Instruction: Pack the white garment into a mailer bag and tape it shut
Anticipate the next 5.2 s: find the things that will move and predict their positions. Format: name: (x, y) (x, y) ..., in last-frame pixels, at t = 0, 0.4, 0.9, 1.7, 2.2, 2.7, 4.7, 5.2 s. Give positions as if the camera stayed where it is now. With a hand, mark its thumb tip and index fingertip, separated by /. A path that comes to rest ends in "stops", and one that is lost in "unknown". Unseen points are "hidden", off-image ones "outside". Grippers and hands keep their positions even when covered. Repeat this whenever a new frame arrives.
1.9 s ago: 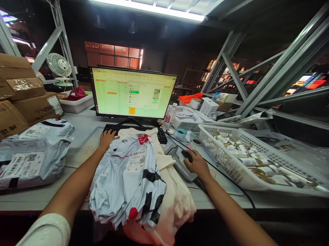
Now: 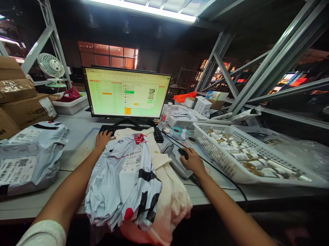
torn grey mailer bag: (123, 181) (123, 181) (123, 181) (123, 181) (123, 181) (123, 181) (69, 144) (76, 151)
right hand: (183, 155)/(181, 149) (183, 155)/(181, 149) (183, 155)/(181, 148) (183, 154)/(182, 148) (182, 154)/(181, 147) (192, 146)/(190, 141) unknown

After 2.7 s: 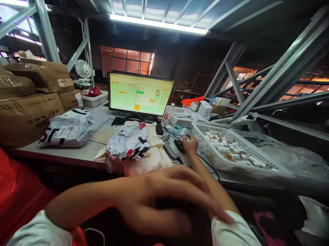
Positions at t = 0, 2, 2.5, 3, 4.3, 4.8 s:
torn grey mailer bag: (129, 140) (99, 121) (102, 127) (94, 129) (88, 98) (88, 98)
white garment: (153, 152) (153, 152) (153, 152) (153, 152) (140, 118) (134, 87)
left hand: (192, 205)/(210, 202) (86, 122)/(87, 124) (76, 134)/(73, 140) (97, 122)/(98, 118) (134, 123)/(132, 126) (140, 90)/(146, 100)

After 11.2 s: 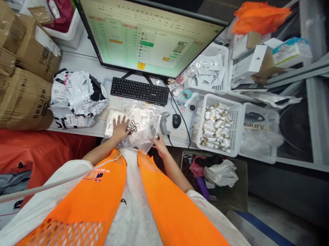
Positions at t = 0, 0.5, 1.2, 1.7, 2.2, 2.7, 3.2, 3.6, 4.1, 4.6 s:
white garment: (116, 124) (119, 122) (119, 122) (119, 122) (119, 122) (121, 125) (140, 124) (136, 128) (138, 124) (138, 124)
clear zip bag with bunny print: (134, 126) (134, 129) (139, 128) (139, 129) (140, 127) (138, 128) (125, 125) (127, 126) (130, 125) (130, 125)
left hand: (131, 130)/(130, 121) (158, 115)/(157, 114) (155, 104)/(154, 105) (157, 103)/(158, 104) (158, 101)/(159, 103) (138, 131)/(137, 121) (112, 131)/(112, 126) (121, 129)/(118, 117) (122, 128)/(122, 117) (112, 124)/(110, 115)
right hand: (150, 138)/(153, 135) (154, 137)/(151, 137) (169, 117)/(170, 112) (158, 102)/(159, 107) (160, 117)/(162, 122) (164, 138)/(165, 141) (106, 146)/(105, 145) unknown

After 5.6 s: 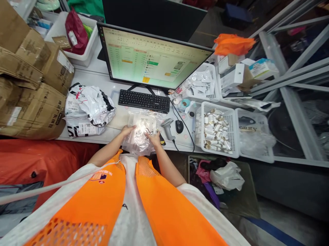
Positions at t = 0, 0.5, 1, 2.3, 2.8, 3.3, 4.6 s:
torn grey mailer bag: (93, 105) (93, 105) (93, 105) (102, 106) (122, 118) (135, 145) (133, 142)
white garment: (141, 130) (141, 130) (139, 134) hidden (154, 131) (159, 122) (156, 119)
clear zip bag with bunny print: (141, 133) (139, 133) (137, 134) hidden (151, 135) (157, 122) (153, 120)

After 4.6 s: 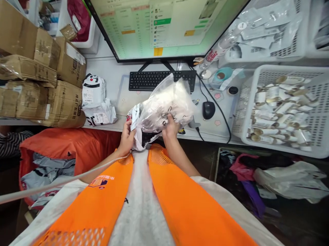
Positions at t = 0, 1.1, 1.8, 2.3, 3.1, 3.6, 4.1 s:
torn grey mailer bag: (141, 131) (137, 138) (132, 121) (134, 132) (145, 144) (148, 138) (152, 138)
white garment: (170, 104) (148, 131) (163, 112) (155, 110) (143, 131) (145, 128) (147, 125)
clear zip bag with bunny print: (166, 106) (148, 131) (161, 113) (155, 109) (143, 132) (145, 128) (146, 124)
left hand: (133, 130)/(133, 123) (126, 104)/(126, 106) (132, 122)/(132, 117) (145, 143)/(146, 143) (127, 130)/(129, 127) (130, 125)/(134, 117) (134, 139)/(132, 138)
right hand: (170, 114)/(171, 114) (157, 143)/(161, 145) (162, 122)/(162, 121) (156, 125)/(156, 127) (159, 143)/(159, 146) unknown

